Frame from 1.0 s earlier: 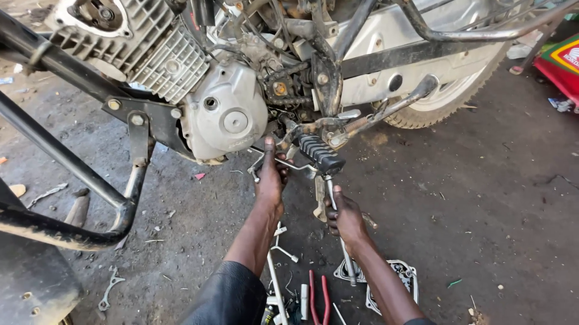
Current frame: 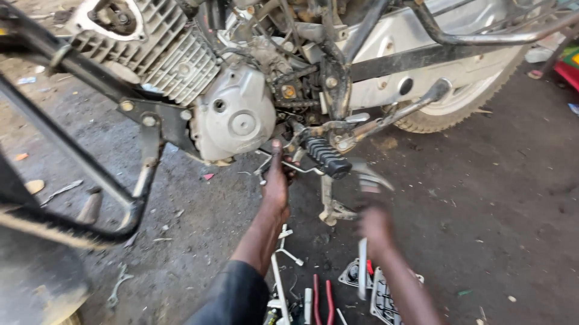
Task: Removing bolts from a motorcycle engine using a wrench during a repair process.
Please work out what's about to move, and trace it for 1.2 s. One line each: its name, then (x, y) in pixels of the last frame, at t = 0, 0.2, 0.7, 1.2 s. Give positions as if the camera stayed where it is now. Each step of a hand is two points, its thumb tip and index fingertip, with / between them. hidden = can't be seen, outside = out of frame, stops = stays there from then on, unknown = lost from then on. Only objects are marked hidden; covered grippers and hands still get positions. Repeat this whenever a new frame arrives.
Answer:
metal-handled claw hammer: (367, 219) (359, 230) (376, 218) (315, 264)
silver offset ring wrench: (289, 164) (286, 165) (290, 162) (287, 184)
left hand: (273, 143)/(294, 151) (272, 143)/(294, 149) (277, 140)/(291, 157) (286, 172)/(297, 176)
right hand: (369, 202)/(362, 209) (361, 202)/(351, 223) (362, 212)/(358, 217) (313, 259)/(313, 271)

